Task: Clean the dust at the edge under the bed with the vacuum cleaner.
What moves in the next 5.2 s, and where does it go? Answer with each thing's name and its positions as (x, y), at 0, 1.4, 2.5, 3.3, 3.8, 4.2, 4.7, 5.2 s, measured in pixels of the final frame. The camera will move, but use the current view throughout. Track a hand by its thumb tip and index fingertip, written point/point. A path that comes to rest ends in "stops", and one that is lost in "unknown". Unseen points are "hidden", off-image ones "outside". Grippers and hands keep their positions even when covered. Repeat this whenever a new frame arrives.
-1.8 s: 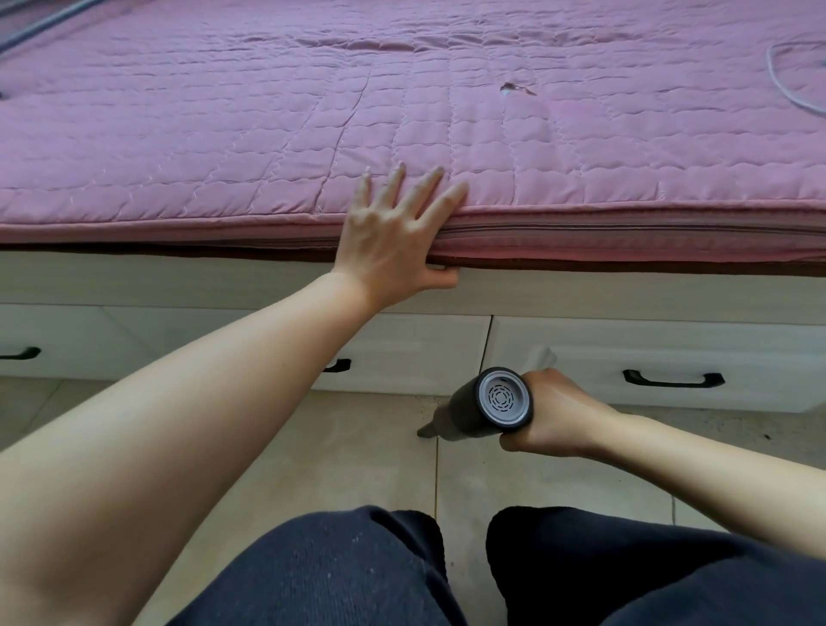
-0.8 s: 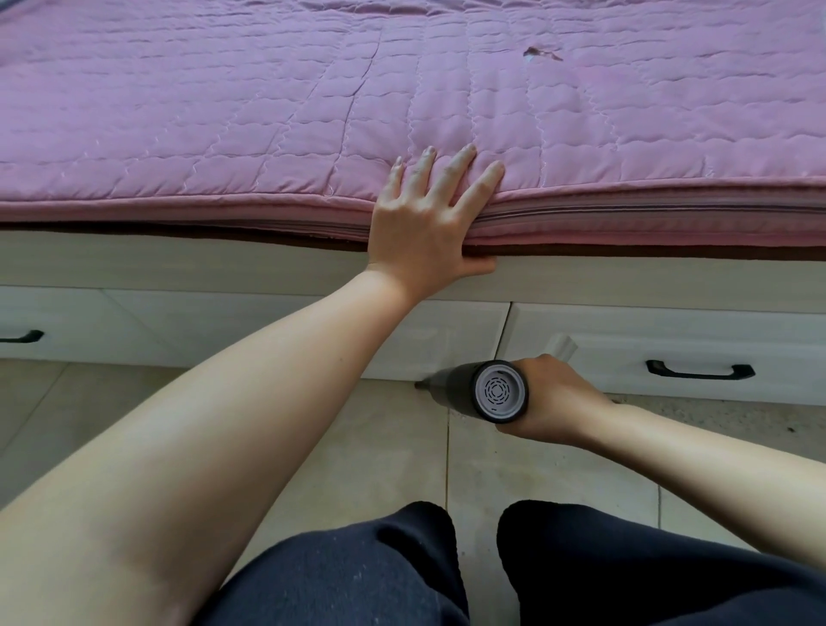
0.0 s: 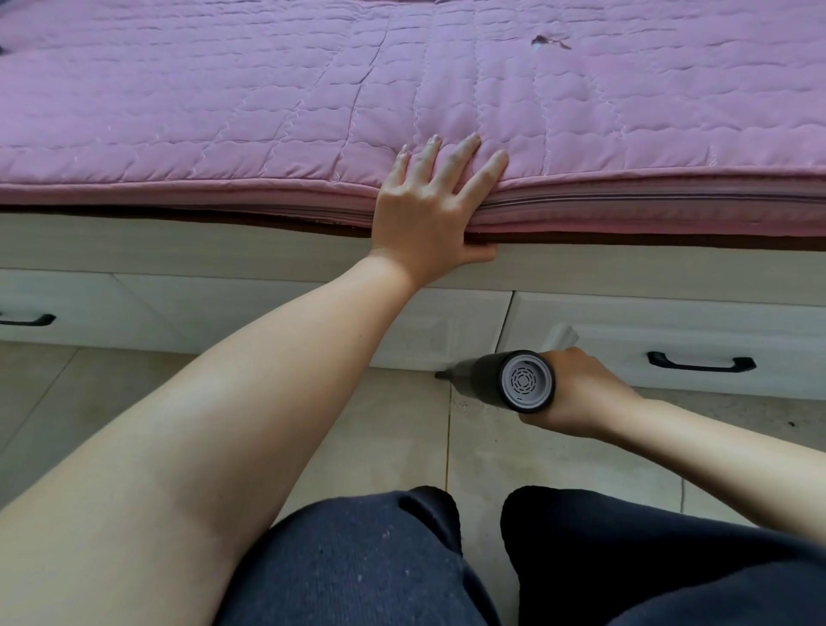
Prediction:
black handheld vacuum cleaner: (503, 379) (512, 374) (514, 387) (513, 402) (533, 413) (544, 414) (546, 387) (553, 384)
right hand: (516, 410)/(515, 387) (533, 407)/(535, 389) (537, 420)/(540, 406) (541, 435)/(547, 417) (565, 448)/(569, 428) (580, 447)/(594, 429) (572, 415)/(583, 407) (566, 413)/(553, 383)

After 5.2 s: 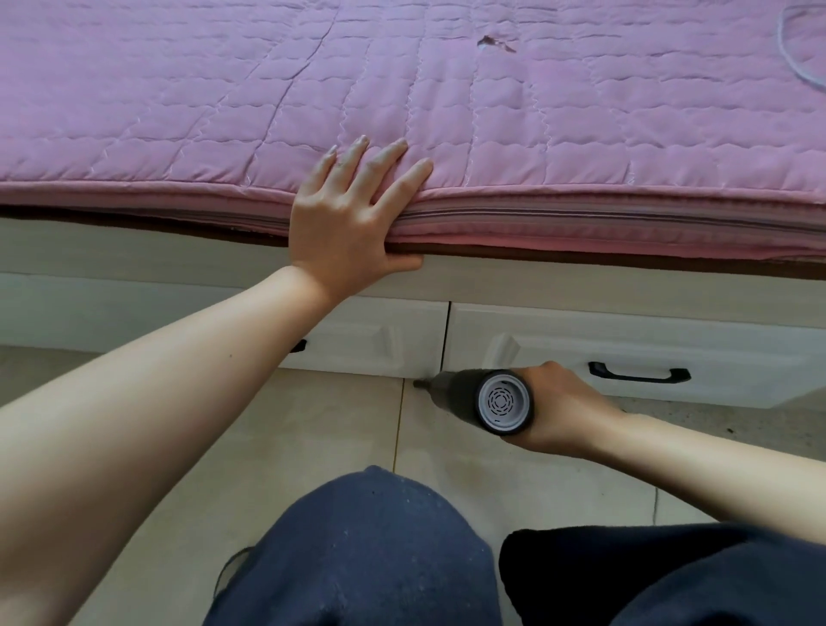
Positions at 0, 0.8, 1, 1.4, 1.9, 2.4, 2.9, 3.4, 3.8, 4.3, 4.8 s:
black handheld vacuum cleaner: (484, 398) (507, 391) (507, 378) (522, 380) (521, 377) (526, 387) (511, 387) (511, 400) (508, 423) (540, 436) (566, 432)
left hand: (418, 248)/(412, 157) (415, 247)/(413, 156) (474, 251)/(486, 160) (481, 254)/(492, 163) (481, 255)/(491, 163) (482, 256)/(490, 163) (481, 256)/(491, 162) (481, 255)/(490, 162) (480, 253)/(490, 162) (480, 252)/(491, 160) (518, 256)/(526, 156)
right hand: (493, 428)/(485, 396) (525, 426)/(524, 410) (525, 414)/(531, 400) (536, 421)/(540, 403) (533, 418)/(546, 404) (540, 428)/(548, 415) (527, 423)/(540, 412) (530, 435)/(547, 422) (530, 457)/(540, 446) (563, 469)/(580, 456) (594, 468)/(612, 450)

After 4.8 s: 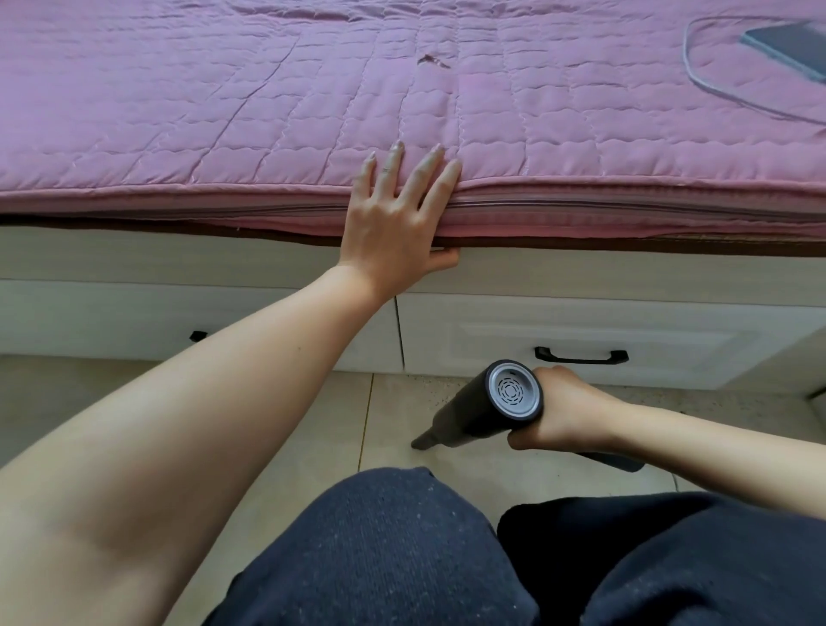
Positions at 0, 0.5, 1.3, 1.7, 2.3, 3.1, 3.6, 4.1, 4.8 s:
black handheld vacuum cleaner: (492, 403) (492, 389) (473, 407) (475, 430) (494, 421) (503, 372) (503, 371) (512, 382) (526, 401)
left hand: (447, 247)/(442, 156) (469, 247)/(465, 161) (465, 247)/(462, 162) stops
right hand: (517, 435)/(530, 416) (515, 417)/(515, 401) (484, 421)/(481, 398) (489, 432)/(482, 407) (510, 430)/(504, 408) (515, 407)/(513, 388) (513, 405)/(518, 385) (524, 416)/(528, 396) (541, 436)/(552, 420)

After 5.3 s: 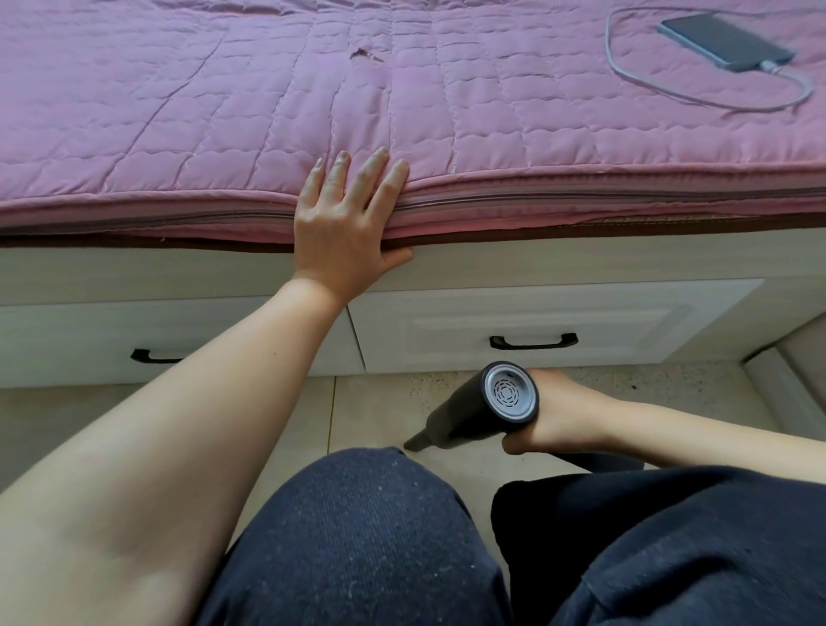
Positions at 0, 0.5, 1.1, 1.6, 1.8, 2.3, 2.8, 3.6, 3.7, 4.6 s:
black handheld vacuum cleaner: (489, 405) (505, 417) (518, 407) (514, 391) (507, 387) (502, 382) (495, 372) (484, 369) (480, 370) (504, 358)
left hand: (406, 244)/(391, 159) (408, 241)/(391, 156) (443, 238)/(431, 147) stops
right hand: (510, 438)/(510, 415) (526, 450)/(527, 428) (547, 436)/(554, 417) (537, 422)/(544, 403) (528, 419)/(531, 399) (525, 411)/(518, 389) (516, 402)/(515, 382) (498, 401)/(495, 377) (495, 399)/(493, 378) (518, 395)/(526, 380)

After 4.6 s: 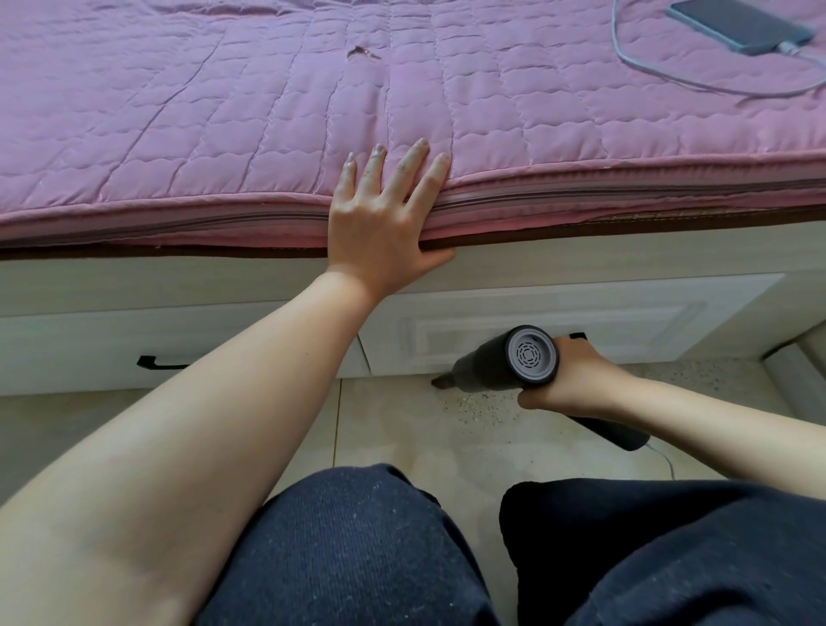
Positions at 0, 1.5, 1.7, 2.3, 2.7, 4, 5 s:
black handheld vacuum cleaner: (508, 361) (528, 387) (530, 390) (555, 415) (570, 438) (566, 402) (541, 383)
left hand: (446, 238)/(432, 151) (446, 239)/(431, 152) (448, 239)/(432, 150) (445, 238)/(432, 152) (446, 238)/(431, 152) (502, 236)/(490, 137) (497, 233)/(478, 147)
right hand: (524, 399)/(532, 384) (545, 424)/(555, 407) (550, 427)/(561, 409) (577, 458)/(582, 432) (593, 482)/(598, 459) (590, 439)/(588, 415) (553, 418)/(561, 400)

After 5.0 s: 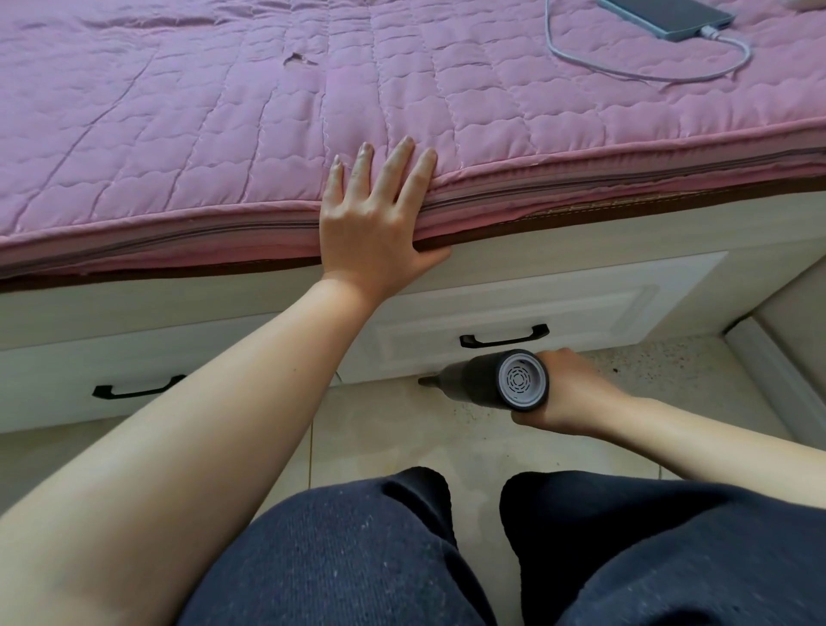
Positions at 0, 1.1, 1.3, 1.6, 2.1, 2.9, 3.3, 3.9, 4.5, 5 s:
black handheld vacuum cleaner: (499, 379) (521, 360) (515, 367) (517, 370) (526, 377) (543, 390) (561, 399) (588, 421) (620, 423) (595, 398)
left hand: (442, 233)/(414, 148) (441, 234)/(414, 149) (439, 233)/(413, 149) (439, 235)/(414, 149) (440, 233)/(416, 147) (441, 236)/(414, 149) (441, 235)/(415, 150) (478, 234)/(464, 140) (497, 228)/(489, 142) (497, 225)/(488, 141)
right hand: (514, 413)/(519, 395) (529, 399)/(539, 381) (527, 403)/(538, 387) (529, 409)/(540, 392) (542, 416)/(552, 396) (559, 428)/(570, 408) (583, 441)/(594, 421) (613, 466)/(629, 446) (644, 465)/(664, 448) (620, 436)/(628, 415)

